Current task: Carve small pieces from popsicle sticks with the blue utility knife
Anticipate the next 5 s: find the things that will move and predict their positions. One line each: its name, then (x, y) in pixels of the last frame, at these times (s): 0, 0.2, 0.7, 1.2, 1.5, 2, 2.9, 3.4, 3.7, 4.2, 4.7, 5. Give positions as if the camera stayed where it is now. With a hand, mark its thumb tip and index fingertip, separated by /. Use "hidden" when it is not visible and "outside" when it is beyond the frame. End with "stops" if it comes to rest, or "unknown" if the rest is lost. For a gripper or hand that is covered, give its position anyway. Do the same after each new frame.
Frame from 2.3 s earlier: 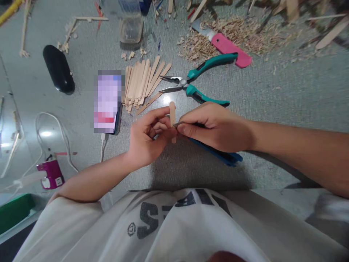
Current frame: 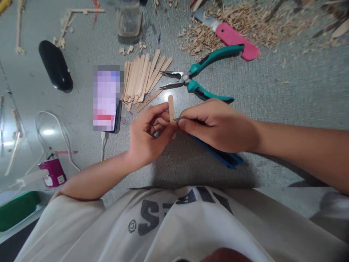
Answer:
blue utility knife: (210, 148) (211, 149) (211, 151) (210, 150) (210, 152) (214, 159) (220, 152) (214, 151) (216, 151) (212, 150) (211, 150) (219, 151)
left hand: (180, 129)/(178, 107) (179, 130)/(176, 107) (176, 128)/(174, 105) (174, 127)/(172, 104) (174, 128)/(173, 105) (171, 128)/(179, 108) (177, 130)/(176, 106) (178, 129)/(176, 109) (179, 130)/(177, 111) (180, 129)/(176, 112) (181, 131)/(175, 113) (181, 134)/(177, 116)
right hand: (178, 123)/(201, 130) (178, 123)/(202, 130) (178, 121)/(203, 129) (178, 121)/(203, 129) (178, 121)/(204, 129) (175, 122)/(201, 132) (166, 122)/(187, 139) (173, 124)/(188, 140) (173, 124)/(186, 141) (175, 122)/(195, 138) (176, 123)/(199, 137) (173, 129)/(201, 139)

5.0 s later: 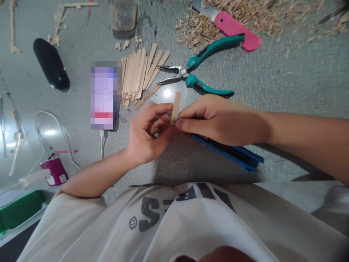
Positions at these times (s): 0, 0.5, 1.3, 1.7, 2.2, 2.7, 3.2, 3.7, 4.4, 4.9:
blue utility knife: (218, 147) (212, 144) (213, 146) (212, 147) (211, 147) (214, 150) (218, 148) (214, 144) (210, 146) (211, 152)
right hand: (172, 126)/(200, 135) (171, 120)/(195, 133) (173, 119)/(195, 134) (175, 120)/(199, 131) (173, 120)/(201, 129) (173, 122)/(196, 136) (168, 125)/(192, 139) (172, 119)/(190, 138) (172, 118)/(193, 135) (170, 121)/(190, 137)

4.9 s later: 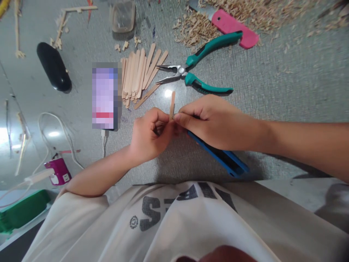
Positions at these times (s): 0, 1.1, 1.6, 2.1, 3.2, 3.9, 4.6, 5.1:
wooden popsicle stick: (172, 110) (172, 108) (171, 108) (167, 105) (171, 106) (171, 107) stops
blue utility knife: (211, 149) (205, 142) (208, 143) (203, 133) (206, 140) (207, 143) (211, 147) (212, 145)
left hand: (177, 121)/(168, 128) (182, 118)/(166, 125) (184, 117)/(165, 124) (184, 115)/(164, 124) (183, 116)/(165, 122) (187, 118)/(166, 123) (181, 119)/(166, 127) (185, 120)/(164, 127)
right hand: (169, 120)/(190, 135) (164, 116)/(188, 136) (169, 119)/(188, 136) (173, 104)/(187, 124) (173, 113)/(193, 127) (172, 115)/(192, 128) (169, 117)/(189, 135) (161, 120)/(191, 138)

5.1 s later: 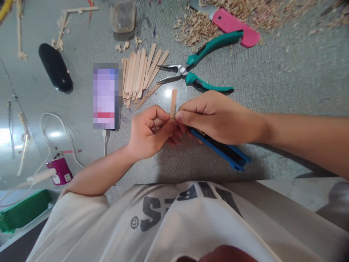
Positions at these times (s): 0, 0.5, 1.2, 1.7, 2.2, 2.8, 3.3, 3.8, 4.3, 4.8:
right hand: (162, 120)/(192, 137) (167, 115)/(188, 136) (172, 115)/(191, 132) (173, 114)/(191, 133) (173, 118)/(188, 136) (171, 121)/(190, 138) (163, 120)/(192, 136) (171, 118)/(190, 135) stops

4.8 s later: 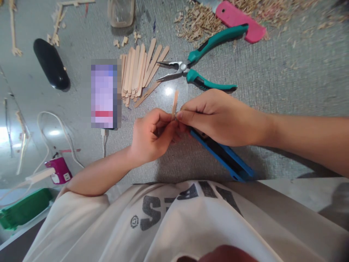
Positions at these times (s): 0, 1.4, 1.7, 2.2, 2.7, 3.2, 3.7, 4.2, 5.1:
blue utility knife: (214, 148) (209, 140) (211, 140) (207, 138) (213, 141) (213, 141) (214, 142) (213, 144) (223, 152)
left hand: (181, 122)/(171, 127) (186, 118)/(169, 123) (184, 116)/(168, 121) (185, 116)/(169, 122) (186, 116)/(167, 122) (188, 115)/(167, 122) (188, 116)/(164, 122) (187, 116)/(166, 123) (184, 123)/(168, 130)
right hand: (172, 118)/(190, 137) (166, 115)/(191, 131) (169, 116)/(192, 132) (173, 108)/(193, 130) (171, 119)/(194, 133) (169, 116)/(192, 133) (171, 118)/(190, 136) (174, 116)/(191, 135) (173, 124)/(192, 138)

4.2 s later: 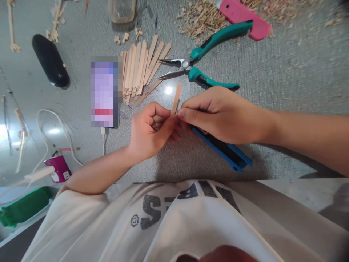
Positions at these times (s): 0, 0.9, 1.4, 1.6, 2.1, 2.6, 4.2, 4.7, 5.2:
wooden popsicle stick: (176, 103) (177, 109) (175, 106) (175, 105) (175, 104) (175, 102) (181, 112) (182, 128) (186, 124)
blue utility knife: (215, 143) (224, 151) (218, 146) (217, 145) (216, 143) (215, 143) (221, 94) (225, 74) (230, 129)
left hand: (189, 114)/(167, 121) (185, 122)/(169, 129) (187, 117)/(164, 123) (186, 116)/(164, 122) (183, 115)/(162, 118) (187, 113)/(166, 119) (179, 130)/(180, 127) (189, 139)/(190, 118) (190, 141)/(195, 113)
right hand: (175, 115)/(192, 134) (174, 123)/(193, 137) (164, 120)/(192, 137) (170, 119)/(193, 137) (171, 118)/(193, 136) (171, 117)/(194, 135) (199, 67)/(211, 89) (201, 82)/(200, 93) (211, 133)/(226, 135)

